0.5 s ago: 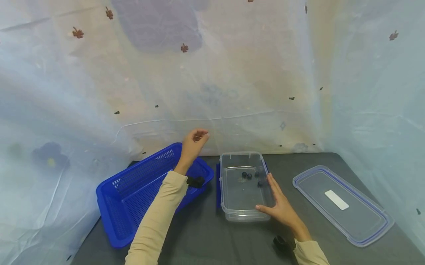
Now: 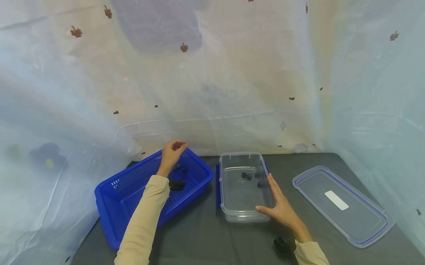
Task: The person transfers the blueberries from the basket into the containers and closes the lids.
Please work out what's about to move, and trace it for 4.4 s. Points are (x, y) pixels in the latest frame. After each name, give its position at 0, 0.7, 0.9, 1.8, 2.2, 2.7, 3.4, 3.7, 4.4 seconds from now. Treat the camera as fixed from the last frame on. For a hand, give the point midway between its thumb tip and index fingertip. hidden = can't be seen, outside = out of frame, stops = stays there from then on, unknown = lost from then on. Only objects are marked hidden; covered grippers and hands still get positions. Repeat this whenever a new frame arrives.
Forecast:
dark blueberry: (184, 170) (184, 170) (184, 170) (184, 172) (183, 169) (182, 157) (204, 149) (218, 150) (239, 150)
left hand: (183, 145) (181, 162) (180, 165) (181, 172) (178, 169) (178, 156) (201, 149) (215, 150) (237, 152)

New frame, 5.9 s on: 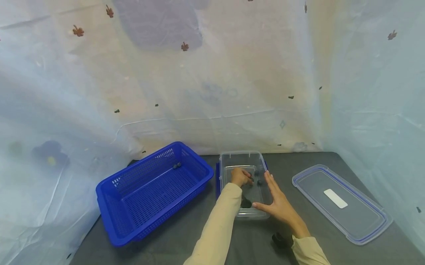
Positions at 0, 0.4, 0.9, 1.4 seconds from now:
left hand: (249, 182) (249, 175) (245, 154) (226, 144)

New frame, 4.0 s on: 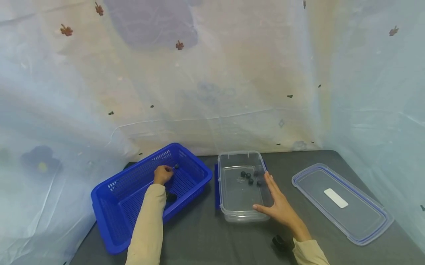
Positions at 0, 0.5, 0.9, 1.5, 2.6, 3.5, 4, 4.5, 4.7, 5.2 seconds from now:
dark blueberry: (172, 169) (172, 170) (174, 162) (188, 149) (242, 151) (254, 171) (254, 179) stops
left hand: (167, 172) (167, 172) (169, 162) (184, 149) (240, 150) (251, 171) (252, 178) (252, 178) (252, 177) (254, 168)

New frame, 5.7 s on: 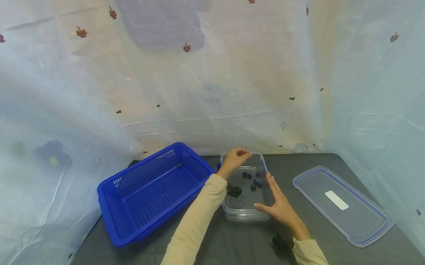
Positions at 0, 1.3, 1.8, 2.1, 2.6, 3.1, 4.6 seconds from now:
left hand: (249, 155) (185, 141) (175, 153) (175, 159) (177, 164) (178, 167) (180, 168)

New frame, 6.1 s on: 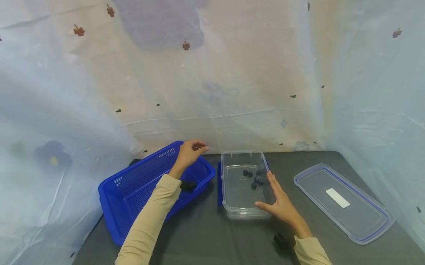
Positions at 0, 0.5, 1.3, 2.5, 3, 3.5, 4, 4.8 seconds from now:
dark blueberry: (207, 147) (233, 151) (250, 163) (248, 179) stops
left hand: (204, 148) (231, 152) (248, 164) (248, 181) (246, 176) (252, 155) (289, 160) (312, 202)

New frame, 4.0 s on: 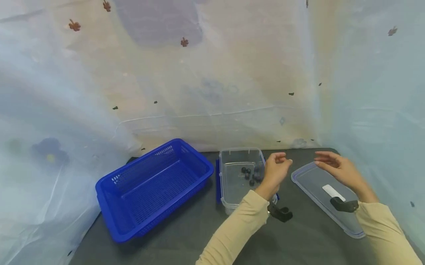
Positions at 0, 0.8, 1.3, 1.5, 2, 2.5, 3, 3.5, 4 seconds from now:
clear plastic lid with blue seal: (337, 198) (337, 198) (335, 198) (331, 196) (327, 185) (319, 174) (294, 165) (268, 158) (259, 142)
left hand: (287, 158) (309, 198) (313, 201) (311, 200) (304, 188) (292, 173) (266, 161) (238, 155) (226, 144)
right hand: (315, 160) (359, 187) (358, 191) (357, 194) (354, 188) (342, 177) (319, 166) (292, 157) (284, 150)

